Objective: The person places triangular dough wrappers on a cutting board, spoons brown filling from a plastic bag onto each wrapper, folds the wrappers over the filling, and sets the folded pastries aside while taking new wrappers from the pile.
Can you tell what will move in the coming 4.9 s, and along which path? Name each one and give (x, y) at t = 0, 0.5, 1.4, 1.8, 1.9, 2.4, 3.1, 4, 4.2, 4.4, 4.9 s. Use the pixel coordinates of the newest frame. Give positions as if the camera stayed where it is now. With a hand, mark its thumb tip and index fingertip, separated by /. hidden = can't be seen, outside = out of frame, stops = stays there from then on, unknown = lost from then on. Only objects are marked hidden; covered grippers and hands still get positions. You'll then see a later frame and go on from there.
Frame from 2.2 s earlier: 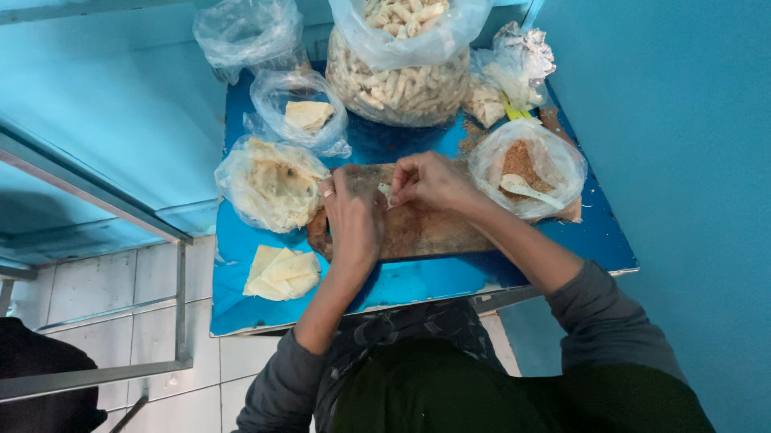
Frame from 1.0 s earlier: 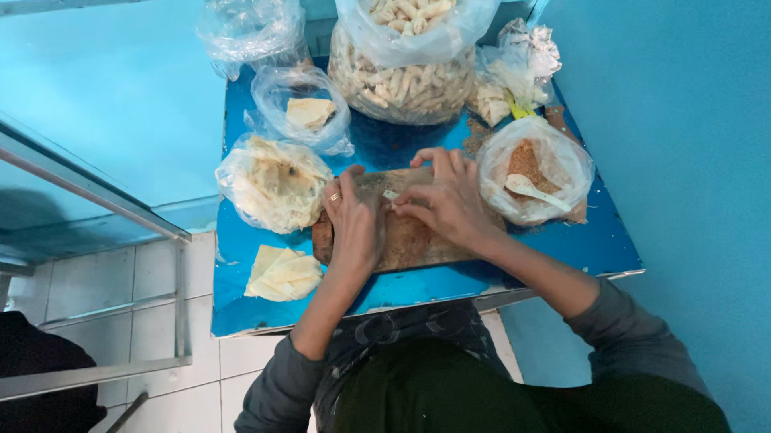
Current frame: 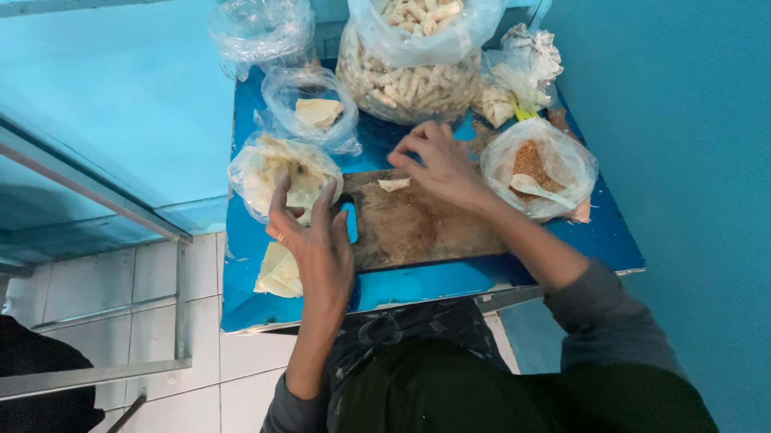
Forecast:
small rolled pastry: (394, 184) (398, 222) (406, 247) (400, 240) (401, 239) (404, 235) (404, 223) (395, 273) (393, 278) (392, 282) (411, 282)
left hand: (340, 214)/(335, 179) (391, 237)/(389, 203) (396, 265)/(399, 247) (395, 252)/(390, 242) (395, 245)/(388, 236) (390, 248)/(391, 236) (358, 229)/(357, 208) (401, 284)/(397, 266) (399, 291)/(393, 269) (395, 294)/(391, 278) (396, 295)/(394, 281)
right hand: (390, 173)/(398, 164) (412, 223)/(405, 216) (415, 258)/(413, 222) (410, 247)/(409, 237) (409, 244)/(408, 234) (411, 239)/(411, 218) (403, 212)/(399, 191) (415, 279)/(423, 244) (414, 276)/(423, 249) (416, 284)/(425, 264) (429, 302)/(446, 307)

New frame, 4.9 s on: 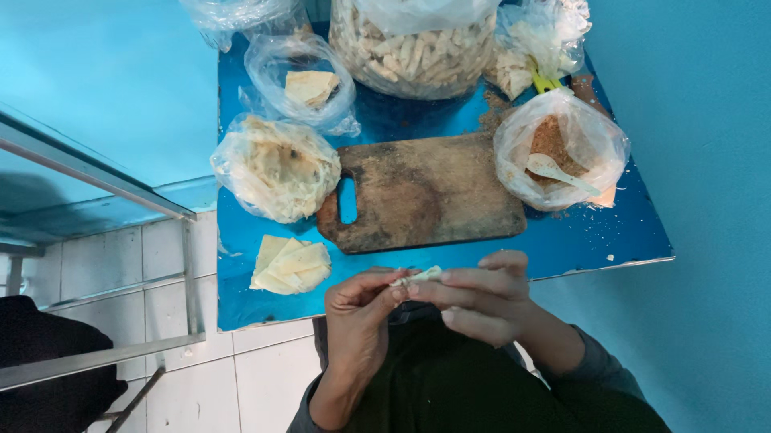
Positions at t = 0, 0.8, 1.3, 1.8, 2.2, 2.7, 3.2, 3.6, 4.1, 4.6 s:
small rolled pastry: (417, 278) (419, 273) (419, 276) (410, 287) (422, 282) (416, 277) (412, 283) (410, 269) (399, 263) (390, 267)
left hand: (401, 289)/(399, 275) (400, 284)/(398, 263) (407, 293)/(400, 275) (398, 296)/(394, 285) (407, 300)/(410, 287) (407, 289)/(396, 269) (407, 291)/(394, 270) (392, 270)/(385, 248) (394, 267)/(389, 244) (383, 265)/(382, 242)
right hand: (436, 302)/(454, 310) (427, 282)/(449, 257) (441, 280)/(467, 217) (433, 289)/(434, 223) (428, 276)/(433, 226) (434, 292)/(445, 244) (432, 278)/(438, 230) (424, 278)/(438, 230) (423, 280)/(443, 227) (425, 274)/(428, 225)

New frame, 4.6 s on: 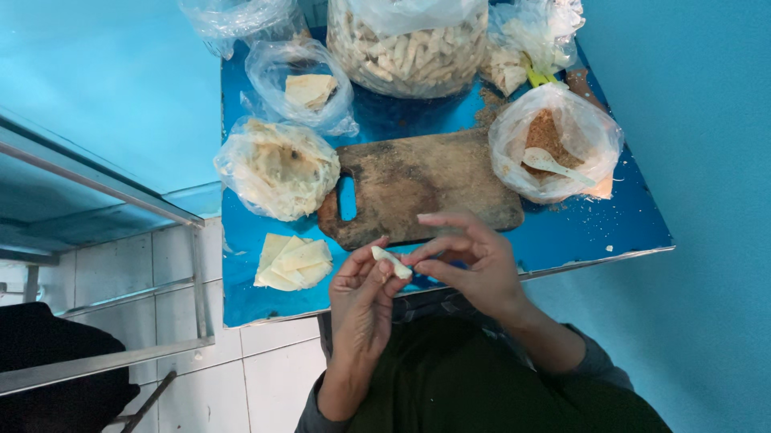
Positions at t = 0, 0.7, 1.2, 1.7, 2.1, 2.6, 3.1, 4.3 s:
small rolled pastry: (392, 262) (383, 259) (406, 238) hidden hidden hidden hidden hidden
thin triangular dough wrapper: hidden hidden hidden hidden (291, 258) (368, 239) (460, 205) (399, 201)
triangular dough wrapper: hidden hidden hidden hidden (296, 257) (368, 241) (380, 245) (292, 279)
left hand: (384, 261)/(383, 239) (384, 265)/(374, 242) (391, 275)/(363, 238) (230, 280)/(217, 271) (286, 277)/(271, 263) (355, 257)/(347, 232) (366, 249)/(367, 226) (271, 277)/(256, 256)
right hand: (425, 268)/(427, 219) (410, 263)/(419, 241) (421, 236)/(418, 191) (341, 200)/(318, 157) (316, 255)/(296, 234) (390, 217)/(380, 195) (468, 207)/(479, 165) (405, 198)/(384, 160)

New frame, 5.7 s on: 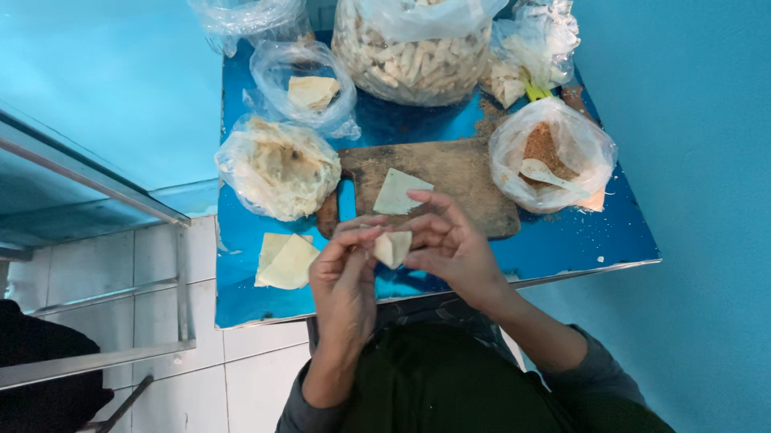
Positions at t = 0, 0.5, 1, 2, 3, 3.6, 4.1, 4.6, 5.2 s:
triangular dough wrapper: (393, 248) (420, 226) (406, 206) hidden (402, 208) stops
left hand: (365, 246)/(373, 234) (405, 241)/(389, 201) (391, 220)/(389, 193) (423, 226)/(413, 204) (406, 236)/(397, 203) (407, 227)/(402, 198) (237, 230)/(220, 208) (267, 200)/(271, 179) (238, 201)/(231, 179)
right hand: (409, 259)/(411, 200) (442, 228)/(444, 190) (417, 211)/(417, 186) (329, 170)/(329, 167) (435, 174)/(403, 150) (461, 197)/(431, 155) (396, 185)/(346, 150) (355, 197)/(300, 162) (341, 226)/(313, 197)

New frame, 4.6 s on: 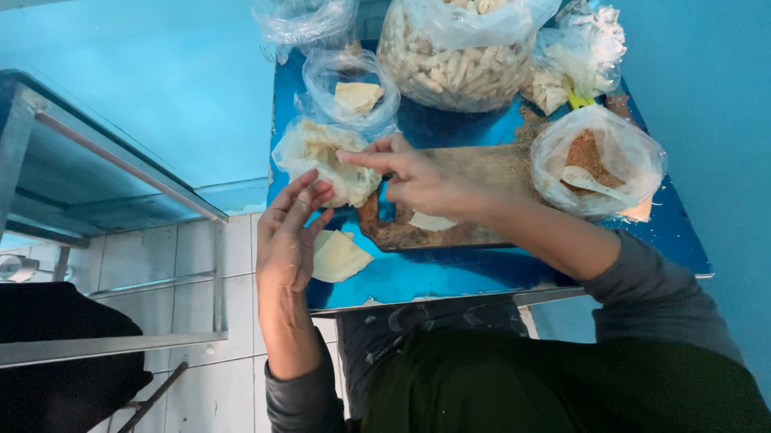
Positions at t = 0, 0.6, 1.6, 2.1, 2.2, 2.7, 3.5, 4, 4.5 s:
triangular dough wrapper: (431, 221) (431, 221) (431, 221) (431, 221) (431, 221) (431, 221) (439, 206) stops
white plastic spoon: (589, 182) (589, 182) (571, 179) (588, 182) (591, 182) (459, 208) (452, 215) (472, 203) (587, 177)
left hand: (308, 197)/(312, 178) (282, 197)/(275, 177) (424, 250)/(420, 229) (389, 243)/(383, 227) (390, 240)/(382, 226) (406, 229)/(396, 220) (413, 229)/(409, 216) (415, 228)/(413, 202) (422, 225)/(419, 200)
right hand: (391, 198)/(341, 162) (377, 225)/(353, 196) (599, 209)/(596, 203) (630, 195)/(625, 185) (636, 196)/(631, 187) (505, 216)/(496, 206) (503, 242)/(483, 222) (523, 229)/(511, 213) (612, 187)/(620, 162)

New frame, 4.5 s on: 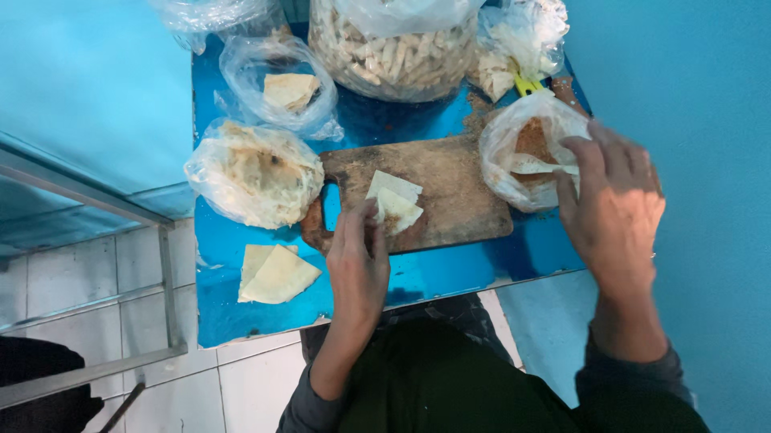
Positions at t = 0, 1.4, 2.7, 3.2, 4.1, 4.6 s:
triangular dough wrapper: (395, 212) (387, 204) (381, 200) (383, 198) (382, 187) (376, 187)
left hand: (377, 228)/(370, 202) (384, 242)/(384, 213) (379, 213)/(376, 209) (377, 211)/(375, 202) (374, 203)/(375, 189) (368, 222)/(367, 200)
right hand: (562, 176)/(568, 151) (410, 227)/(403, 210) (393, 216)/(393, 198) (392, 202)/(392, 191) (395, 194)/(392, 184) (380, 173)/(377, 168)

